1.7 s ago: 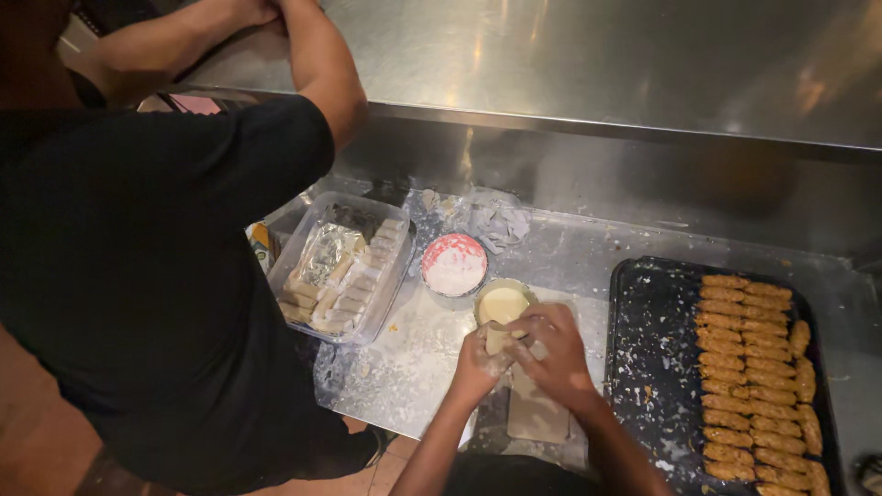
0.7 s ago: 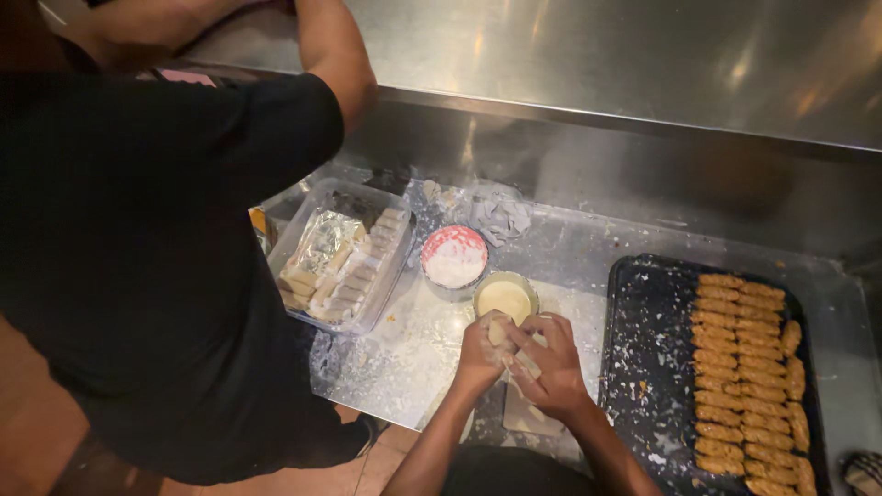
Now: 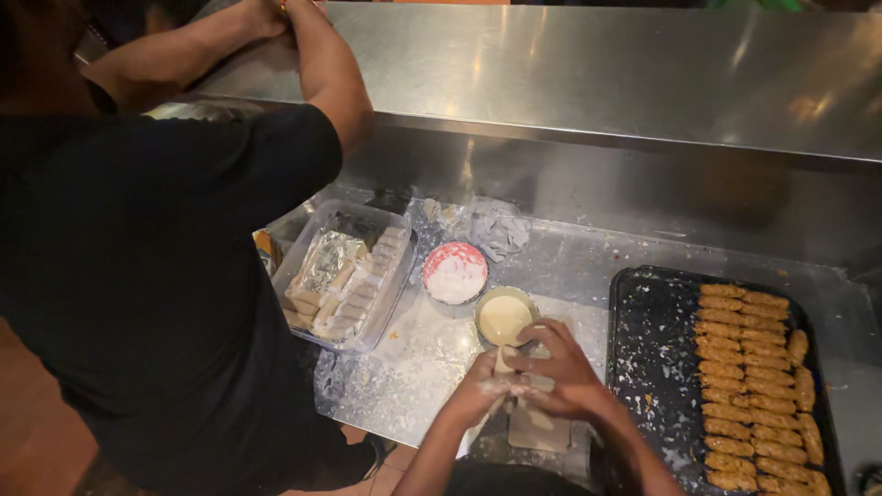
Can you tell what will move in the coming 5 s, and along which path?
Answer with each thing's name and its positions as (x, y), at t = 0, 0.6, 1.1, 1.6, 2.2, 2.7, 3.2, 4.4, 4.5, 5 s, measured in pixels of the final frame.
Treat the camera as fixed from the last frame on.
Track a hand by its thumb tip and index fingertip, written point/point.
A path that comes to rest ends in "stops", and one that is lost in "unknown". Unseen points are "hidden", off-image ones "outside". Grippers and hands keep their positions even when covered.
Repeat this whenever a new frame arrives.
pale wrapped spring roll: (503, 361) (515, 354) (505, 349) (508, 351) (478, 368) (487, 375) (495, 380) (503, 377) (497, 372) (503, 363)
left hand: (517, 379)/(524, 358) (518, 363)/(513, 343) (531, 353)/(518, 340) (525, 353)/(521, 335) (475, 342)/(482, 323) (489, 351)/(495, 327) (499, 364)/(503, 320) (492, 339)/(510, 330) (486, 334)/(511, 329) (490, 325)/(514, 330)
right hand: (518, 393)/(509, 359) (519, 358)/(520, 359) (539, 354)/(530, 344) (520, 360)/(514, 342) (502, 345)/(513, 346) (506, 363)/(491, 346) (521, 349)/(518, 328) (519, 366)/(516, 356) (518, 369)/(516, 339) (500, 393)/(510, 323)

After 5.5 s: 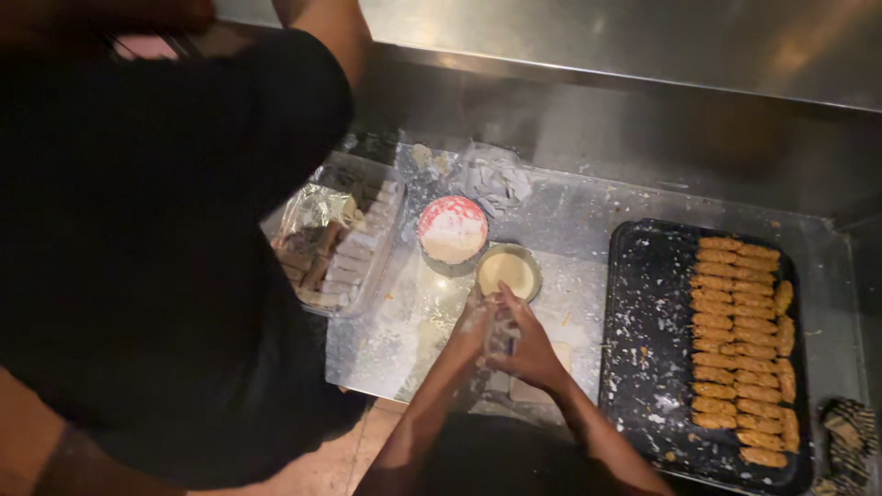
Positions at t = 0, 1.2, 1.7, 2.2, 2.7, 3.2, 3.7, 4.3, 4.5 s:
pale wrapped spring roll: (496, 331) (448, 238) (460, 237) hidden hidden hidden hidden hidden hidden
left hand: (486, 308)/(486, 292) (409, 317)/(418, 311) (392, 321)/(400, 313) (320, 308)/(325, 301) (336, 344)/(342, 339) (377, 331)/(383, 327) (443, 337)/(447, 333) (435, 330)/(443, 327) (448, 325)/(454, 321)
right hand: (488, 360)/(503, 287) (454, 251)/(451, 241) (462, 246)/(466, 222) (312, 239)/(305, 217) (306, 236)/(299, 218) (487, 279)/(497, 266) (502, 353)/(520, 323) (557, 357)/(586, 338) (640, 391)/(666, 373)

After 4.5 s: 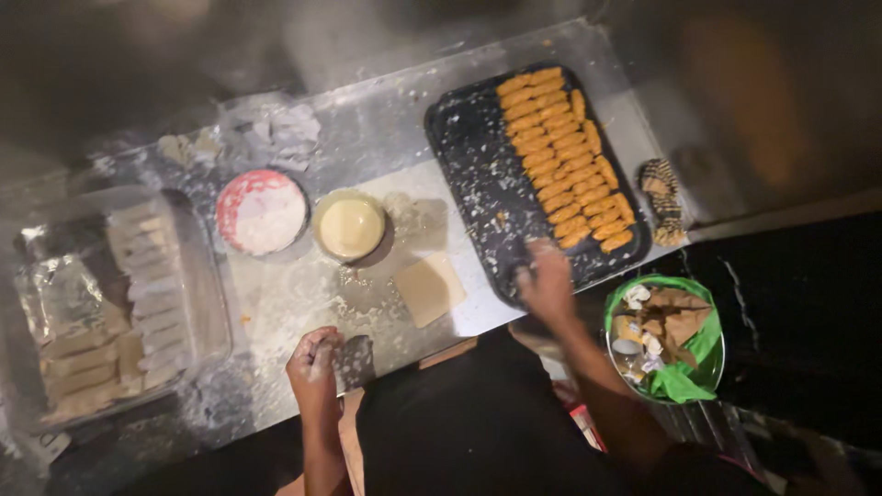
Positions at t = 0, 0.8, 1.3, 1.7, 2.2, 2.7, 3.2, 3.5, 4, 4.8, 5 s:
orange filling log: (575, 238) (573, 235) (600, 217) (590, 259) (581, 257) (618, 216) (558, 241) (578, 240) (581, 247) (584, 241) (560, 257)
left hand: (329, 341)/(333, 332) (391, 315)/(390, 304) (382, 309)/(385, 299) (383, 309)/(385, 295) (383, 306)/(385, 293) (389, 307)/(393, 297) (391, 309)/(393, 297) (394, 310)/(396, 299) (393, 309)/(396, 298) (396, 315)/(400, 304) (416, 318)/(412, 313)
right hand: (521, 270)/(531, 241) (573, 247)/(574, 235) (616, 199)/(601, 210) (585, 232)/(580, 234) (583, 230)/(581, 246) (654, 186)/(624, 179) (574, 215)/(560, 224) (587, 214)/(574, 221) (585, 220)/(584, 230) (605, 209)/(588, 218) (569, 230)/(553, 234)

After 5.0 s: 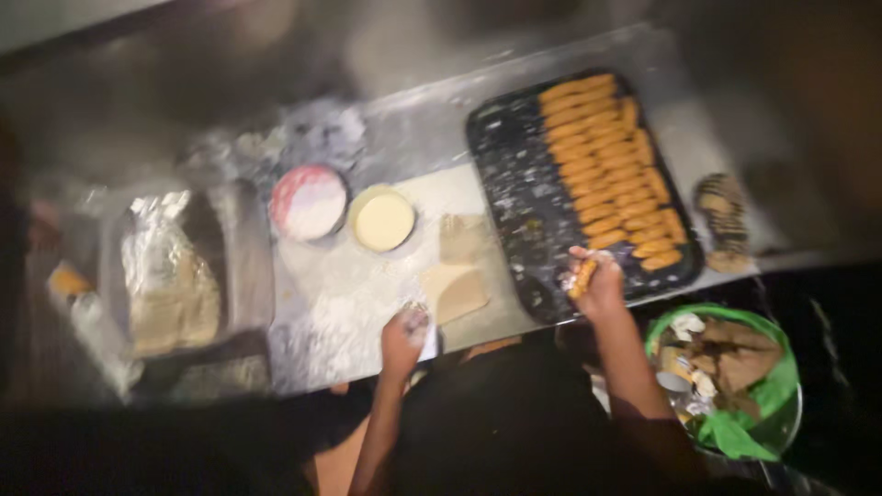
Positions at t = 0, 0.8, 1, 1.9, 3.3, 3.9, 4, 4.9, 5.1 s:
orange filling log: (583, 278) hidden hidden hidden (460, 306) (463, 305) (455, 308) hidden hidden
left hand: (424, 317)/(422, 312) (450, 318)/(444, 316) (446, 317)/(445, 316) (451, 314)/(447, 305) (451, 324)/(445, 303) (455, 317)/(448, 307) (454, 315)/(448, 307) (445, 304)/(446, 290) (446, 294)/(439, 286)
right hand: (594, 251)/(576, 253) (498, 311)/(493, 300) (477, 319)/(474, 305) (478, 312)/(472, 306) (472, 314)/(460, 302) (482, 303)/(477, 282) (471, 317)/(468, 301) (464, 294)/(459, 288) (461, 297)/(460, 286)

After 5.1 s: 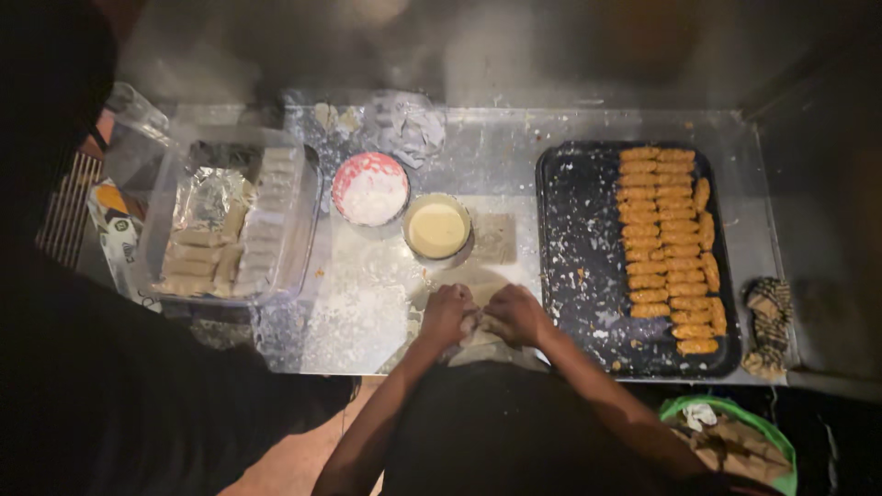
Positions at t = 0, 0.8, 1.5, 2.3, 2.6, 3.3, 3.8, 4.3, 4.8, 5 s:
square pastry wrapper: (480, 311) (473, 291) (437, 308) (418, 276) (423, 273) (443, 277) (438, 272) (437, 270) (441, 277) (442, 278)
left hand: (475, 312)/(471, 302) (468, 292)/(469, 280) (443, 305)/(450, 303) (435, 272)/(433, 274) (440, 273)/(430, 269) (460, 286)/(453, 274) (458, 278)/(448, 264) (451, 276)/(443, 256) (459, 290)/(452, 265) (458, 274)/(457, 254)
right hand: (489, 319)/(490, 307) (480, 294)/(483, 286) (473, 287)/(476, 269) (436, 253)/(450, 240) (442, 280)/(433, 260) (451, 287)/(445, 270) (449, 258)/(453, 246) (449, 280)/(447, 267) (456, 285)/(449, 272) (457, 287)/(449, 268)

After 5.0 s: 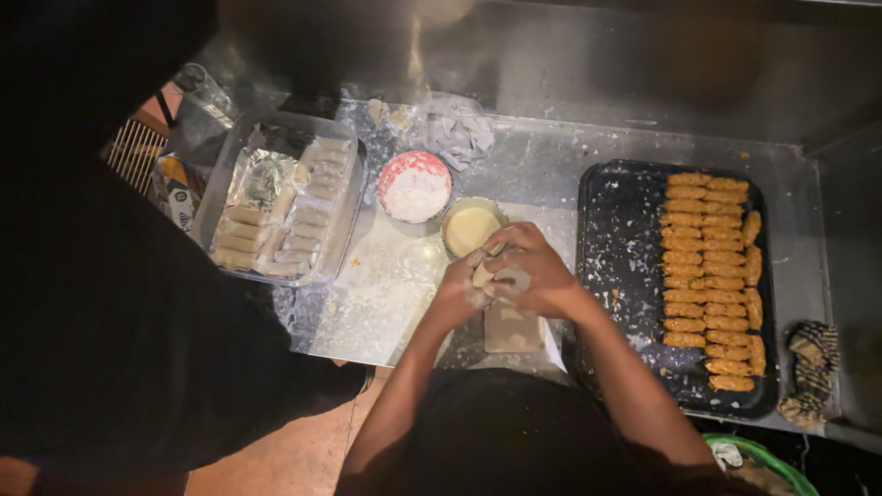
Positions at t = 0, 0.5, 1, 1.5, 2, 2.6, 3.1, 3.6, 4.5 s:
square pastry wrapper: (482, 277) (484, 269) (492, 270) (495, 271) (477, 267) (455, 284) (471, 301) (481, 291) (485, 284)
left hand: (498, 276)/(499, 256) (500, 274)/(497, 269) (500, 274)/(495, 247) (505, 272)/(505, 249) (486, 272)/(488, 247) (465, 276)/(467, 235) (485, 285)/(489, 227) (484, 287)/(474, 220) (494, 292)/(478, 222)
right hand: (497, 288)/(492, 267) (494, 291)/(492, 260) (501, 279)/(500, 257) (505, 271)/(506, 255) (482, 285)/(477, 261) (476, 269)/(475, 232) (503, 289)/(481, 253) (502, 299)/(489, 268) (491, 290)/(492, 273)

